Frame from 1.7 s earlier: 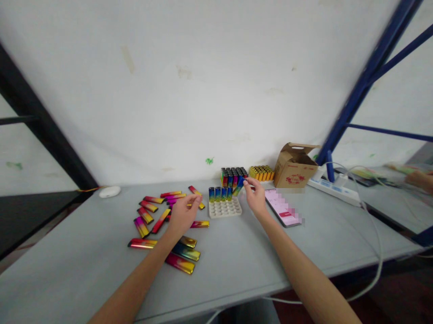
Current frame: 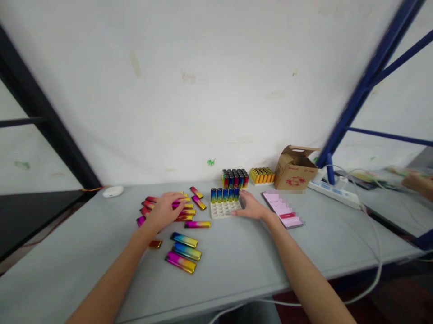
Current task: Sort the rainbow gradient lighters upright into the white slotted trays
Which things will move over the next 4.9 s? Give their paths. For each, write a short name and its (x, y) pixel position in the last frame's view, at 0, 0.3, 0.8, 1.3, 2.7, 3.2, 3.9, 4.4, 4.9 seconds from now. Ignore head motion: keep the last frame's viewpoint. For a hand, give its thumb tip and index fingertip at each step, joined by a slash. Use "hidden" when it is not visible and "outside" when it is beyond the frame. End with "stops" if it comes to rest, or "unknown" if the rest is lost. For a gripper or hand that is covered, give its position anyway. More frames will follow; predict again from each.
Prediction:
blue-yellow gradient lighter: (184, 239) (184, 239) (184, 239) (195, 237) (209, 200) (199, 200) (198, 206) stops
left hand: (188, 200)/(188, 198) (181, 220)/(182, 214) (189, 238)/(188, 235) (198, 240)/(199, 237) (214, 200)/(215, 200) (201, 193)/(203, 196) (198, 191)/(202, 205) (199, 195)/(199, 206) (201, 197)/(200, 206)
right hand: (232, 214)/(232, 195) (233, 217)/(233, 199) (231, 215)/(234, 195) (231, 214)/(233, 195) (217, 209)/(219, 208) (231, 195)/(230, 201) (232, 198)/(234, 186) stops

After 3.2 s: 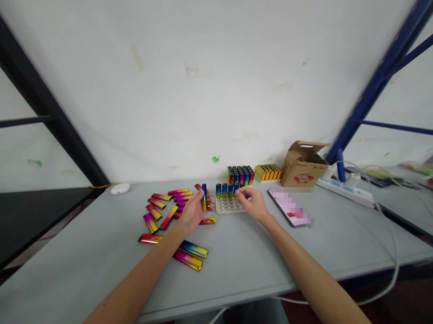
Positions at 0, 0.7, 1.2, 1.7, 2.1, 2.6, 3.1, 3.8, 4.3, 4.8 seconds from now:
blue-yellow gradient lighter: (204, 197) (203, 203) (203, 202) (203, 203) (203, 200) (216, 204) (221, 203) (220, 194) stops
left hand: (206, 190)/(208, 193) (203, 188)/(208, 202) (204, 192)/(204, 203) (206, 194)/(205, 203) (203, 190)/(207, 197) (225, 206)/(226, 204) (226, 210)/(228, 207) (211, 207)/(214, 205) (211, 208)/(213, 208) (196, 201)/(198, 198)
right hand: (236, 192)/(235, 198) (237, 195)/(239, 183) (237, 195)/(239, 183) (237, 194)/(239, 182) (240, 191)/(243, 179) (231, 198)/(226, 191) (225, 200)/(223, 197) (221, 193)/(219, 191) (223, 192)/(221, 187) (228, 196)/(222, 191)

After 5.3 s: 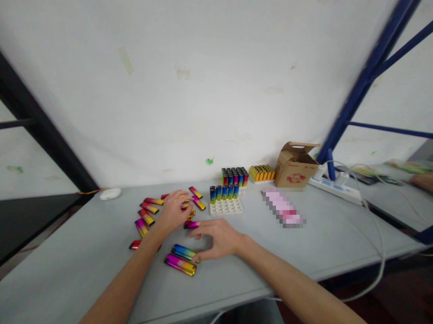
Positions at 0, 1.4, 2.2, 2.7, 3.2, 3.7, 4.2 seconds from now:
blue-yellow gradient lighter: (185, 253) (226, 197) (234, 198) (233, 201) (233, 200) (229, 200) (229, 198)
left hand: (190, 203)/(193, 202) (206, 221)/(205, 206) (202, 220)/(205, 207) stops
right hand: (191, 264)/(189, 240) (222, 194)/(225, 193) (235, 186)/(229, 198) (234, 191)/(234, 202) (233, 191)/(233, 200) (231, 189)/(224, 200) (225, 193)/(220, 196)

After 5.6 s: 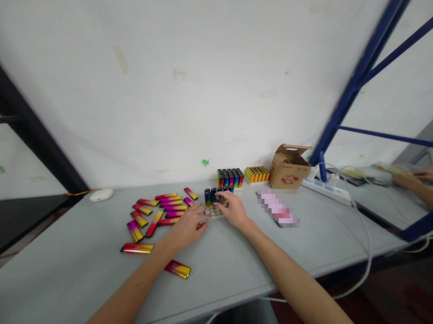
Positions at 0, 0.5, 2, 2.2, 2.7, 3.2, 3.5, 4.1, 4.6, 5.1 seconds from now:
magenta-yellow gradient lighter: (175, 267) (175, 267) (175, 267) (175, 267) (175, 267) (175, 267) (175, 267) (182, 249) (191, 232) (192, 225)
magenta-yellow gradient lighter: (200, 226) (200, 226) (200, 226) (200, 226) (200, 226) (192, 221) (190, 225) stops
left hand: (206, 224)/(212, 219) (207, 223)/(212, 225) (202, 217)/(202, 212) (205, 221)/(207, 216) (205, 221)/(208, 217) (200, 221)/(199, 222) (187, 202)/(190, 204) (181, 199)/(182, 204) (184, 201)/(184, 207) (188, 202)/(187, 210)
right hand: (217, 204)/(214, 195) (219, 201)/(213, 193) (219, 204)/(232, 178) (221, 210)/(226, 186) (225, 220)/(225, 193) (225, 218)/(226, 192) (235, 190)/(242, 173) (185, 258)/(176, 253) (191, 238)/(186, 230) (194, 230)/(192, 227)

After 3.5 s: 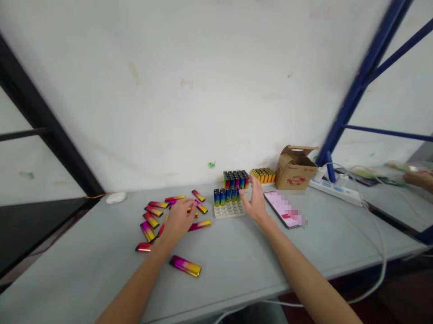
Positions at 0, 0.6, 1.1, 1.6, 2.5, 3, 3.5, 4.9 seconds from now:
magenta-yellow gradient lighter: (185, 265) (193, 250) (200, 233) (201, 227) (226, 200) (228, 205) (235, 206) (233, 206)
left hand: (196, 204)/(198, 206) (190, 201)/(191, 206) (192, 203)/(193, 209) (196, 204)/(196, 212) (202, 207)/(203, 212) (212, 217)/(209, 214) (210, 222)/(208, 216) (209, 221)/(208, 215)
right hand: (241, 191)/(248, 175) (196, 257)/(187, 253) (201, 239)/(196, 231) (203, 231)/(201, 228) (219, 200)/(223, 201) (219, 201)/(217, 202) (236, 187)/(235, 206) (232, 192)/(234, 207)

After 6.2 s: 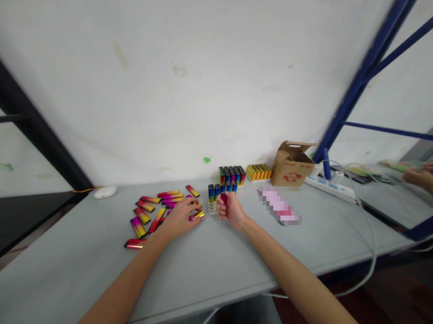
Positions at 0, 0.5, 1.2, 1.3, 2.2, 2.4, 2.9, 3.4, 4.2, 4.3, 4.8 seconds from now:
magenta-yellow gradient lighter: (224, 202) (224, 200) (226, 195) (225, 195) (224, 195) (224, 194) (223, 193) (223, 193) hidden hidden hidden
magenta-yellow gradient lighter: (196, 216) (195, 217) (196, 217) (195, 216) (204, 216) (205, 211) (209, 209) (212, 208) (223, 201) stops
left hand: (202, 216)/(202, 213) (202, 217)/(201, 215) (202, 216)/(200, 217) (202, 216)/(200, 216) (206, 209)/(201, 208) (205, 207)/(202, 203) (207, 209)/(208, 203) (210, 216)/(219, 212) (197, 203)/(202, 198) stops
right hand: (222, 191)/(223, 204) (223, 190)/(220, 195) (223, 195)/(222, 191) (223, 196)/(222, 191) (228, 193)/(225, 187) (228, 193)/(224, 184) (210, 212)/(207, 208) (211, 198)/(210, 212) (219, 192)/(214, 195) (221, 193)/(214, 196) (220, 189)/(217, 194)

